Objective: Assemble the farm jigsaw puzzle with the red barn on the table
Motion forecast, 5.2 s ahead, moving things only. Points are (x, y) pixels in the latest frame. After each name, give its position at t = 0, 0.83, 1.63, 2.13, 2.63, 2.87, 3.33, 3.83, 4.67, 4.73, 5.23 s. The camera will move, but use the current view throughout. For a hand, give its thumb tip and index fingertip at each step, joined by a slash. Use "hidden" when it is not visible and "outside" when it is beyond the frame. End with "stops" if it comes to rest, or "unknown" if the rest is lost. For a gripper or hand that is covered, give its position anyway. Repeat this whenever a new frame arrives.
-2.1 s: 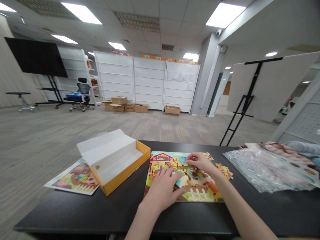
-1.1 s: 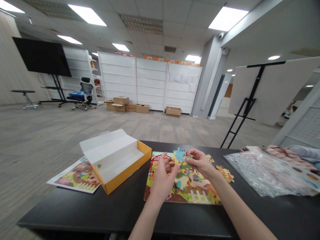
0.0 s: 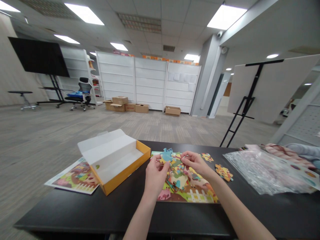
light blue puzzle piece: (167, 155) (174, 160) (161, 157) (159, 155) (158, 155) (157, 156) (156, 158) (142, 170) (140, 180) stops
stack of cream, green and yellow puzzle pieces: (181, 181) (181, 181) (178, 177) (178, 179) (188, 156) (189, 153) (193, 157) (191, 158) (194, 151) (196, 150) (194, 152)
left hand: (171, 161)/(166, 158) (176, 165)/(167, 161) (162, 160)/(160, 158) (160, 158)/(158, 156) (159, 158)/(158, 156) (159, 158)/(157, 156) (156, 160)/(153, 154) (143, 172)/(144, 163) (133, 181)/(140, 173) (133, 181)/(140, 173) (133, 182)/(141, 175)
right hand: (181, 159)/(181, 159) (180, 164)/(178, 162) (178, 184)/(178, 172) (181, 189)/(177, 172) (188, 159)/(186, 157) (190, 151)/(190, 151) (193, 154)/(194, 150) (191, 155)/(191, 153) (197, 148)/(198, 145) (197, 148)/(199, 145) (195, 149)/(197, 146)

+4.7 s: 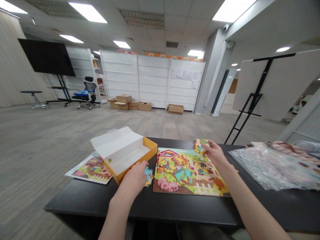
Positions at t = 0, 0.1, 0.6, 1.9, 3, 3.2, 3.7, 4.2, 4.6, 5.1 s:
stack of cream, green and yellow puzzle pieces: (201, 147) (202, 146) (200, 148) (251, 191) stops
teal and brown corner puzzle piece: (179, 175) (179, 175) (179, 175) (179, 175) (181, 170) (182, 170) (166, 179) (160, 184) stops
left hand: (143, 174)/(148, 167) (143, 174)/(148, 167) (143, 175)/(149, 169) (147, 180)/(151, 171) (169, 166)/(168, 164) (169, 163)/(167, 161) (158, 166)/(159, 165) (161, 196)/(164, 175) (156, 192)/(159, 175) (154, 192)/(158, 177)
right hand: (202, 144)/(204, 141) (203, 144)/(205, 141) (201, 145)/(202, 142) (248, 185)/(244, 177) (183, 179)/(181, 174) (184, 176)/(183, 173) (167, 186)/(168, 181) (168, 193)/(161, 178) (165, 193)/(164, 183) (164, 193)/(162, 182)

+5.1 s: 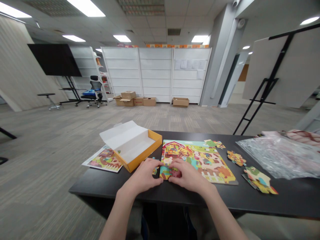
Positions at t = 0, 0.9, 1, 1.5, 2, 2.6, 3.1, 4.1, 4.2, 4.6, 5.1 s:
green and teal edge puzzle piece: (193, 162) (193, 162) (193, 162) (193, 162) (192, 162) (189, 164) (191, 163) (189, 163) (188, 165) (181, 169) (178, 172)
left hand: (160, 179)/(164, 166) (162, 178)/(167, 166) (162, 178)/(168, 166) (162, 178)/(167, 166) (162, 178)/(167, 168) (173, 170)/(175, 162) (184, 173)/(188, 155) (172, 160)/(174, 157) (169, 164)/(171, 159) (169, 180)/(171, 166) (170, 180)/(172, 167)
right hand: (170, 180)/(168, 170) (170, 179)/(168, 170) (170, 179)/(167, 169) (172, 175)/(169, 167) (194, 168)/(193, 161) (192, 169)/(188, 159) (191, 158)/(192, 152) (190, 164)/(186, 157) (189, 165)/(185, 159) (183, 170)/(179, 162) (176, 171)/(175, 167)

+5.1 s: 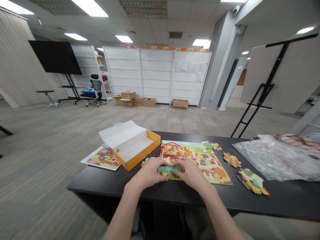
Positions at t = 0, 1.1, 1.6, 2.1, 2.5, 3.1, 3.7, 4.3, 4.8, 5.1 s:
yellow puzzle piece with dark blue patch: hidden (204, 160) (202, 157) (196, 156) (185, 155) (184, 155) stops
left hand: (167, 179)/(169, 167) (167, 178)/(170, 174) (168, 179)/(169, 174) (175, 163)/(175, 162) (188, 167)/(183, 149) (184, 162)/(180, 147) (182, 160)/(179, 145) (183, 159)/(177, 149) (182, 159)/(178, 144) (181, 159)/(178, 145)
right hand: (174, 171)/(173, 167) (202, 160)/(205, 156) (200, 160)/(202, 151) (198, 156)/(197, 153) (189, 154)/(189, 151) (188, 163)/(187, 147) (189, 160)/(186, 144) stops

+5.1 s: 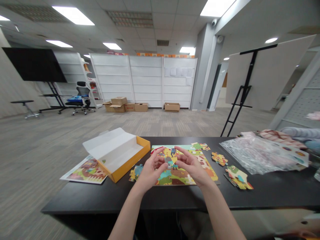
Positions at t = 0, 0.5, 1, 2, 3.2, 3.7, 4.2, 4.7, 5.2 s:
yellow puzzle piece with dark blue patch: (171, 158) (171, 158) (172, 158) (174, 164) (186, 161) hidden hidden hidden hidden
left hand: (168, 164)/(165, 149) (169, 164)/(166, 149) (170, 164)/(166, 159) (165, 173)/(166, 168) (170, 186)/(168, 178) (167, 187)/(169, 179) (144, 171)/(149, 165) (138, 178)/(139, 165) (139, 181)/(140, 166)
right hand: (176, 162)/(174, 147) (175, 161)/(173, 148) (175, 160)/(173, 149) (177, 167)/(176, 160) (191, 160)/(189, 158) (180, 159)/(177, 158) (177, 161)/(172, 159) (176, 158)/(174, 150) (171, 164)/(167, 163)

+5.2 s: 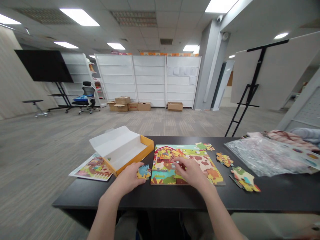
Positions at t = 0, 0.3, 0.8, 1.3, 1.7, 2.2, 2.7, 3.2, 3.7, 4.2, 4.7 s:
light blue puzzle piece: (143, 171) (142, 171) (141, 169) (157, 165) (172, 162) (149, 160) (145, 167) stops
olive green and yellow puzzle piece: hidden hidden (143, 168) (144, 159) (175, 158) (189, 152) (181, 175) stops
left hand: (143, 179)/(144, 164) (138, 179)/(142, 164) (138, 173)/(142, 168) (140, 161)/(141, 166) (163, 166)/(172, 160) (149, 162)/(150, 159) (147, 166)/(149, 163) (149, 164)/(150, 163) (177, 188)/(178, 173) stops
right hand: (175, 163)/(172, 162) (175, 164)/(172, 163) (175, 164)/(171, 164) (173, 163)/(170, 165) (177, 156)/(175, 154) (188, 151)/(187, 148) (181, 170)/(183, 169) (182, 171)/(182, 171) (181, 172)/(182, 172) (181, 174)/(181, 170) (181, 183)/(181, 172)

